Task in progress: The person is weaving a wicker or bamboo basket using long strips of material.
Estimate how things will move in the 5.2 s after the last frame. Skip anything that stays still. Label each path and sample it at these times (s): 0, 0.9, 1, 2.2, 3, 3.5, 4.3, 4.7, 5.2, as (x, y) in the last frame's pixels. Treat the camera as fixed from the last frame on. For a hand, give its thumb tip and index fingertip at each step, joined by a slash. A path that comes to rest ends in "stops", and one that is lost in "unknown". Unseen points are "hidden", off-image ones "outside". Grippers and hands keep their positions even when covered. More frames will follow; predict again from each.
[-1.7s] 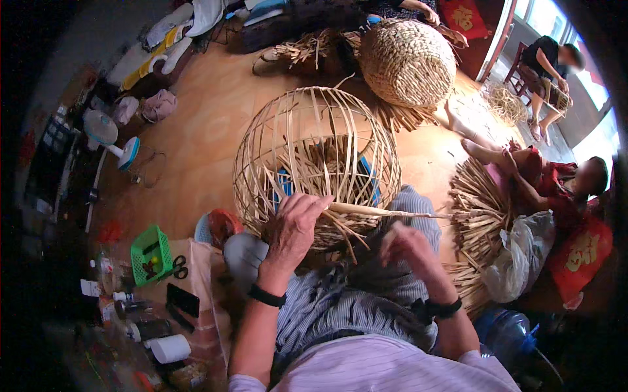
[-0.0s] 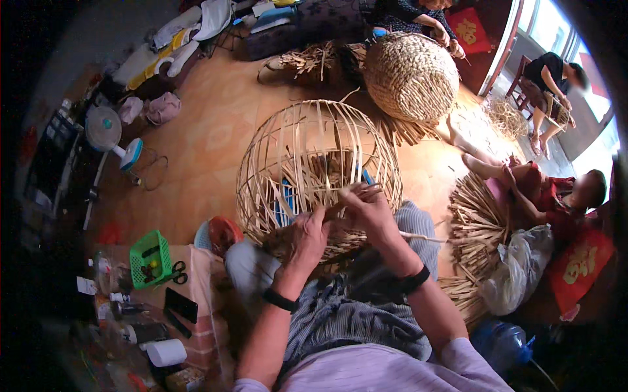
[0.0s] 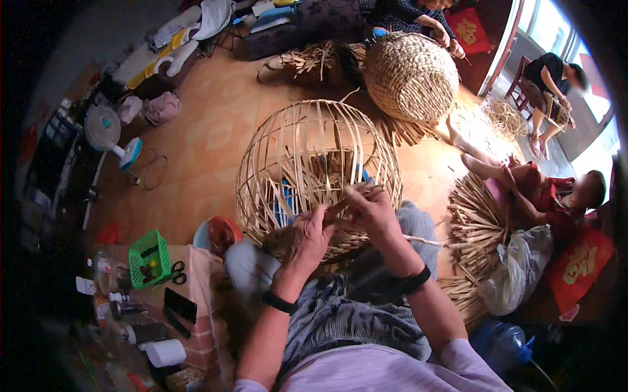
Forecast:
open bamboo basket frame: (319, 178) (319, 177) (318, 177) (320, 180) (333, 178) (319, 180) (323, 179) (320, 179) (315, 178)
long tapered straw strip: (410, 238) (412, 249) (411, 249) (367, 261) (421, 308) (335, 295) (335, 296) (350, 280) (359, 268)
second long straw strip: hidden hidden hidden hidden hidden hidden (437, 295) (441, 266) (381, 225)
left hand: (331, 229)/(326, 207) (324, 237)/(325, 231) (323, 237)/(324, 231) (330, 235)/(332, 220) (298, 242)/(291, 236) (275, 243)/(274, 224) (279, 242)/(279, 223) (298, 249)/(298, 225) (310, 230)/(309, 217)
right hand: (347, 190)/(344, 197) (343, 216)/(342, 205) (342, 216)/(341, 205) (353, 222)/(348, 221) (310, 235)/(317, 234) (462, 247)/(460, 248) (438, 298)/(438, 297) (441, 269)/(441, 265) (392, 233)/(389, 226)

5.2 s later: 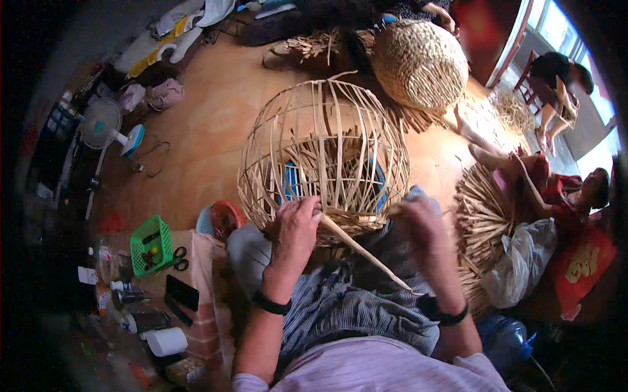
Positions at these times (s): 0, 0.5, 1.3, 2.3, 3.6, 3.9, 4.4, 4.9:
long tapered straw strip: (367, 255) (386, 251) (416, 243) (342, 231) (397, 162) (366, 121) (335, 150) (310, 173)
second long straw strip: (392, 210) (368, 210) (335, 210) (396, 233) (428, 239) (434, 240) (418, 240) (419, 241)
left hand: (317, 214)/(316, 200) (319, 210)/(320, 199) (314, 218)/(318, 210) (319, 215)/(328, 209) (322, 230)/(328, 202) (322, 226)/(325, 204) (324, 226)/(328, 211) (324, 227)/(330, 210)
right hand: (404, 218)/(400, 211) (330, 215)/(346, 206) (336, 219)/(348, 209) (358, 246)/(359, 229) (356, 181)/(351, 182) (340, 187)/(339, 181) (340, 209)/(342, 200) (345, 210)/(349, 193)

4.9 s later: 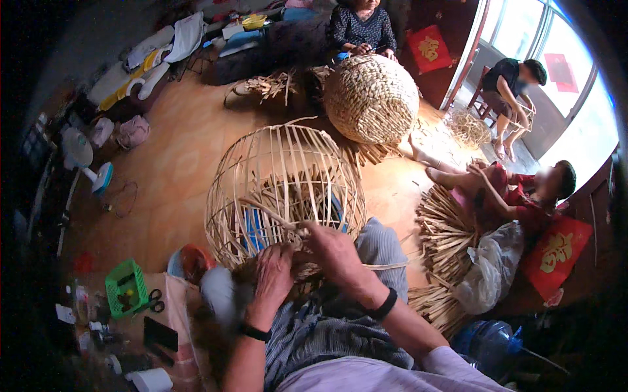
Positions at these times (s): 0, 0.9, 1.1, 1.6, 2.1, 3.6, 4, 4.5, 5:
long tapered straw strip: (272, 215) (327, 273) (334, 278) (334, 282) (369, 282) (349, 250) (343, 230) (329, 217) (319, 194)
second long straw strip: (381, 267) (336, 267) (349, 255) (356, 254) (357, 253) (397, 289) (398, 294) (337, 285) (338, 283)
left hand: (290, 264)/(294, 247) (301, 255)/(311, 245) (298, 254)/(305, 247) (294, 263)/(309, 245) (301, 261)/(309, 246) (302, 249)/(302, 242) stops
right hand: (307, 246)/(308, 231) (360, 265)/(365, 277) (386, 249)/(380, 252) (344, 302)/(347, 296) (427, 230)/(411, 245) (318, 255)/(320, 238) (313, 246)/(312, 239) (323, 236)/(314, 240) (316, 257)/(316, 233)

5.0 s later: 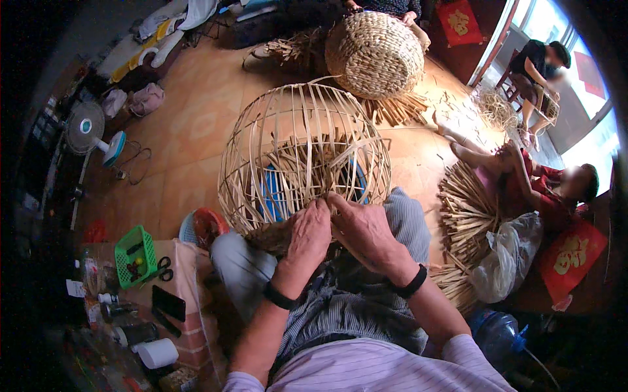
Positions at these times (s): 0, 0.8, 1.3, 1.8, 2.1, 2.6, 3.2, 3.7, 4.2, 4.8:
open bamboo basket frame: (304, 168) (304, 166) (286, 166) (285, 168) (285, 169) (304, 167) (308, 168) (307, 168) (309, 163) (296, 162)
long tapered straw strip: (341, 159) (313, 135) (327, 175) (345, 208) (356, 227) (391, 220) (408, 241) (357, 226) (406, 208) (327, 204)
second long straw strip: (356, 256) (358, 253) (361, 253) (360, 253) (360, 255) (372, 261) (353, 263) (354, 259) (338, 263) (325, 254)
left hand: (322, 217)/(322, 210) (321, 214)/(326, 209) (338, 212)/(334, 214) (342, 211)/(338, 212) (342, 211)/(334, 215) (339, 213)/(338, 216) (333, 218)/(326, 217) (335, 216)/(326, 220) (305, 203)/(297, 216) (274, 218)/(282, 201)
right hand: (334, 226)/(336, 201) (340, 230)/(340, 217) (353, 235)/(352, 224) (362, 229)/(359, 224) (373, 244)/(379, 244) (428, 234)/(426, 234) (339, 235)/(347, 228) (360, 199)/(363, 193) (337, 186)/(334, 180) (332, 218)/(333, 202)

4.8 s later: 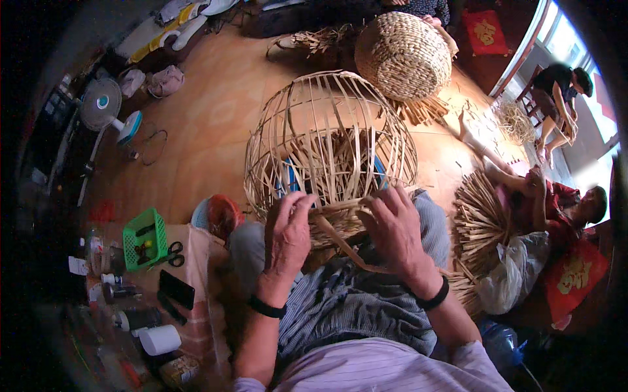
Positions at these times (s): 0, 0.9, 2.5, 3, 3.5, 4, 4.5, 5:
open bamboo basket frame: (331, 157) (329, 154) (322, 155) (316, 155) (316, 157) (314, 157) (324, 157) (333, 160)
long tapered straw strip: (358, 203) (429, 223) hidden (422, 209) (400, 210) (376, 210) (377, 214) (386, 214)
second long straw strip: (351, 253) (366, 250) (343, 153) (354, 178) (366, 206) (376, 232) (381, 245) (375, 260)
left hand: (302, 212)/(312, 196) (327, 207)/(332, 199) (331, 217)/(331, 197) (333, 216)/(333, 201) (324, 219)/(329, 209) (327, 214)/(333, 207) (314, 220)/(326, 206) (326, 231)/(338, 204)
right hand: (362, 217)/(365, 202) (359, 219)/(355, 207) (341, 162)/(339, 166) (347, 193)/(345, 189) (340, 199)/(336, 185) (391, 214)/(396, 198) (411, 207)/(405, 206) (404, 286)/(395, 291)

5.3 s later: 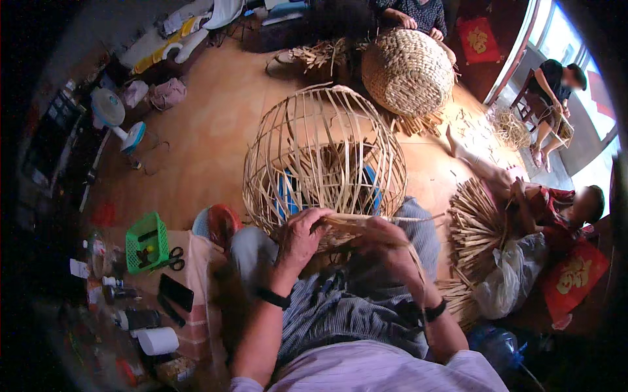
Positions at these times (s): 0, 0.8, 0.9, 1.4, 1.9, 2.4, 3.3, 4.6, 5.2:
long tapered straw strip: (385, 219) (404, 213) (403, 214) (426, 244) (332, 241) (347, 261) (323, 258) stops
second long straw strip: (392, 238) (342, 194) (373, 222) (291, 194) (298, 188) (376, 232) stops
left hand: (324, 226)/(326, 211) (330, 236)/(327, 215) (329, 235)/(327, 218) (326, 232)/(330, 213) (321, 234)/(324, 211) (304, 234)/(306, 211) (289, 226)/(287, 204) stops
right hand: (366, 237)/(362, 234) (334, 209)/(334, 206) (329, 211)/(330, 207) (346, 211)/(346, 192) (346, 235)/(350, 231) (450, 232)/(443, 242) (441, 306)/(443, 305) (439, 318)/(439, 314) (436, 304)/(437, 304)

